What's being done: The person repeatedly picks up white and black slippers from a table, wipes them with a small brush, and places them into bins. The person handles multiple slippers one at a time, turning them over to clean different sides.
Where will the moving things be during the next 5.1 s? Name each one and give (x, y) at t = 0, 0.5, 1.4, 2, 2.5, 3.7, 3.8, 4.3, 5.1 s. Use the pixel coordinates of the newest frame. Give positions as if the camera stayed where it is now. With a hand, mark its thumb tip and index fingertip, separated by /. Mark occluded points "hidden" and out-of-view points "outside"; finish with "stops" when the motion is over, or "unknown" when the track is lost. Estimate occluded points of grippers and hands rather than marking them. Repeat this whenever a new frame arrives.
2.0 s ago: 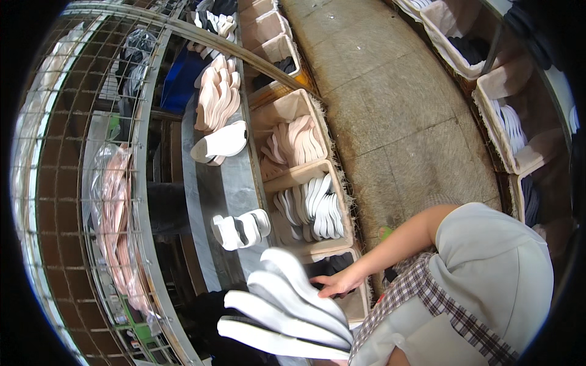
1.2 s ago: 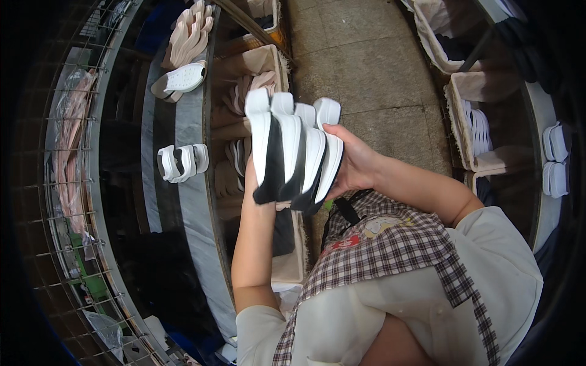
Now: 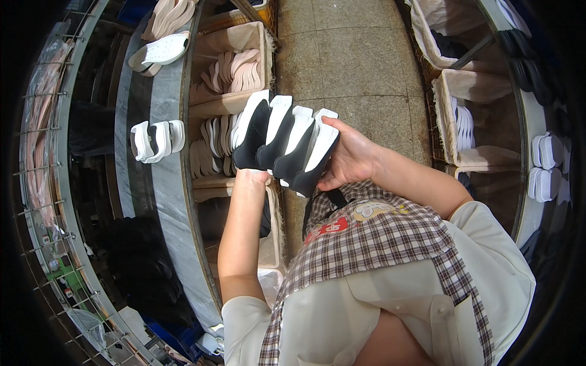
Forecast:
stack of white and black slipper soles: (293, 148) (302, 139) (300, 129) (260, 115) (254, 109) (254, 118) (248, 117) (248, 119) (258, 113)
single white and black slipper sole: (252, 133) (265, 118) (261, 119) (208, 151) (196, 162) (196, 173) (193, 177) (195, 182) (208, 175)
left hand: (258, 111)/(276, 104) (270, 109)/(285, 108) (257, 104)/(273, 97) (237, 117)/(253, 101) (226, 115)/(242, 97) (229, 128)/(246, 107) (230, 127)/(247, 105) (230, 125)/(249, 104) (226, 129)/(244, 106)
right hand: (323, 118)/(299, 141) (328, 112)/(301, 134) (329, 101)/(300, 124) (296, 105)/(290, 94) (297, 154)/(289, 94) (293, 178)/(298, 104) (296, 180)/(304, 106) (297, 183)/(303, 103) (304, 173)/(303, 109)

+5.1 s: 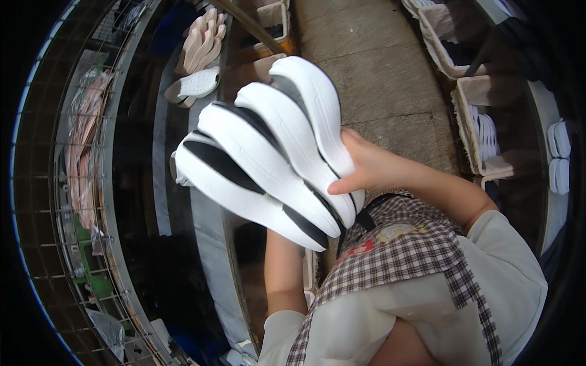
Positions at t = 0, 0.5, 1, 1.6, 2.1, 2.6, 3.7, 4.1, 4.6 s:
stack of white and black slipper soles: (288, 142) (292, 133) (297, 125) (306, 122) (325, 161) (313, 148) (299, 158) (299, 157) (274, 178)
single white and black slipper sole: (245, 197) (256, 189) (271, 184) (276, 181) (280, 190) (267, 183) (285, 199) (282, 201) (266, 215)
left hand: (261, 157)/(276, 136) (254, 156)/(268, 136) (253, 154)/(268, 133) (257, 158)/(271, 136) (284, 182)/(294, 160) (273, 191)/(282, 168) (289, 210)/(273, 181) (289, 213)/(274, 184) (262, 193)/(268, 163)
right hand: (330, 192)/(327, 136) (335, 178)/(322, 123) (339, 171)/(323, 113) (340, 170)/(327, 112) (336, 117)/(306, 105) (352, 153)/(325, 119) (349, 175)/(323, 136) (348, 176)/(320, 136) (324, 204)/(291, 156)

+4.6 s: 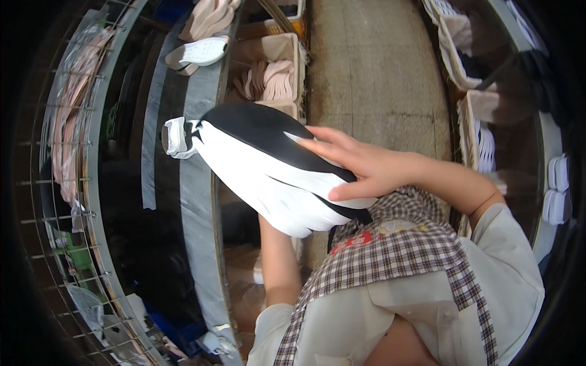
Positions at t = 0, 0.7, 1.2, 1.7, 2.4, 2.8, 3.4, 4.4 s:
stack of white and black slipper soles: (279, 160) (310, 148) (343, 132) (331, 140) (356, 108) (269, 91) (201, 99) (176, 118)
single white and black slipper sole: (266, 199) (270, 168) (256, 183) (255, 170) (252, 156) (265, 219) (274, 260) (281, 264)
left hand: (262, 175)/(271, 143) (261, 169)/(281, 131) (258, 169)/(283, 129) (256, 155)/(275, 143) (257, 145)/(259, 136) (259, 213)/(267, 200) (272, 257)/(282, 249) (288, 268)/(308, 272)
right hand: (334, 196)/(304, 139) (354, 136)/(331, 124) (375, 117)/(348, 121) (362, 124)/(339, 127) (380, 102)/(353, 106) (297, 77)/(279, 85) (214, 85)/(212, 93) (293, 251)/(286, 243)

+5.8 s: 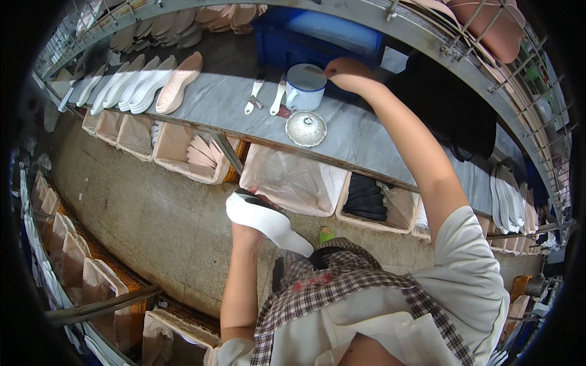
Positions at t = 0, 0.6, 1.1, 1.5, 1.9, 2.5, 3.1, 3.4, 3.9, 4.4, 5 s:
single white and black slipper sole: (267, 222) (267, 226) (278, 236) (286, 242) (285, 244) (293, 246) (274, 248) (274, 243) (264, 249) (266, 255) (261, 246)
small white brush: (316, 72) (317, 62) (281, 228) (281, 235) (298, 240) (302, 238) (324, 191) (309, 265) (306, 264) (288, 160) (312, 81)
left hand: (248, 198)/(251, 187) (242, 207)/(253, 195) (252, 223)/(260, 204) (261, 228)/(264, 212) (265, 229)/(266, 214) (268, 234)/(269, 219) (257, 228)/(267, 217) (261, 224)/(268, 214) (244, 224)/(256, 213) (252, 228)/(270, 220) (238, 221)/(251, 209)
right hand: (333, 75)/(328, 75) (327, 68)/(328, 64) (315, 234)/(304, 220) (321, 236)/(307, 223) (326, 239)/(315, 227) (337, 244)/(326, 232) (348, 195)/(337, 181) (334, 254)/(320, 243) (338, 246)/(328, 231) (319, 159)/(311, 145) (326, 80)/(332, 78)

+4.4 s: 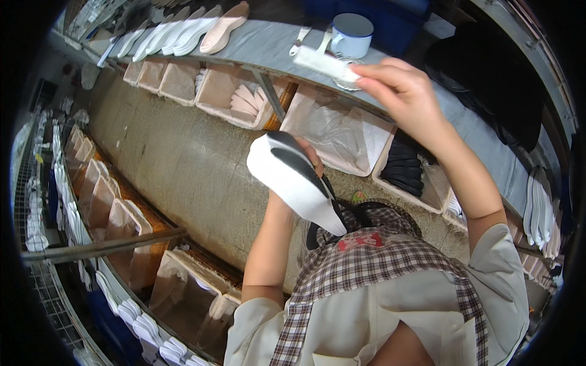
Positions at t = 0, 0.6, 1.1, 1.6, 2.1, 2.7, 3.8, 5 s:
single white and black slipper sole: (295, 181) (293, 177) (286, 175) (295, 168) (292, 168) (227, 168) (329, 143) (489, 308)
small white brush: (328, 66) (360, 27) (362, 20) (325, 73) (287, 42) (352, 104) (387, 77) (387, 77)
left hand: (285, 150)/(304, 145) (273, 148)/(288, 140) (257, 157)/(271, 146) (262, 145)/(280, 136) (273, 152)/(273, 137) (196, 166)/(203, 145) (314, 108)/(332, 95) (507, 312)/(508, 310)
right hand: (360, 83)/(354, 69) (375, 28)/(380, 28) (374, 21)/(378, 20) (363, 79)/(354, 66) (323, 64)/(315, 52) (375, 113)/(371, 106) (391, 202)/(391, 193) (446, 314)/(452, 305)

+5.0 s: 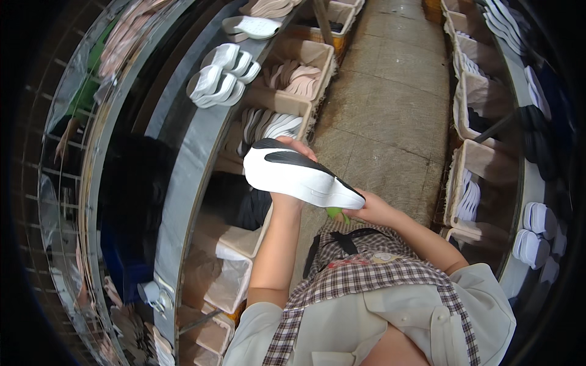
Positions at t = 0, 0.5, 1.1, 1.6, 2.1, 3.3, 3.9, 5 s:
single white and black slipper sole: (300, 176) (310, 113) (312, 47) (308, 36) (298, 38) (239, 56) (240, 47) (240, 47)
left hand: (281, 153)/(287, 142) (296, 92)/(295, 84) (316, 85)/(290, 61) (298, 43)/(302, 51) (285, 43)/(298, 43) (285, 149)/(284, 148) (257, 168)/(254, 170) (208, 147)/(209, 146)
right hand: (344, 214)/(341, 195) (343, 138)/(337, 146) (324, 45)/(308, 52) (315, 41)/(305, 40) (328, 47)/(315, 49) (254, 56)/(257, 55) (290, 65)/(289, 66) (266, 59)/(274, 54)

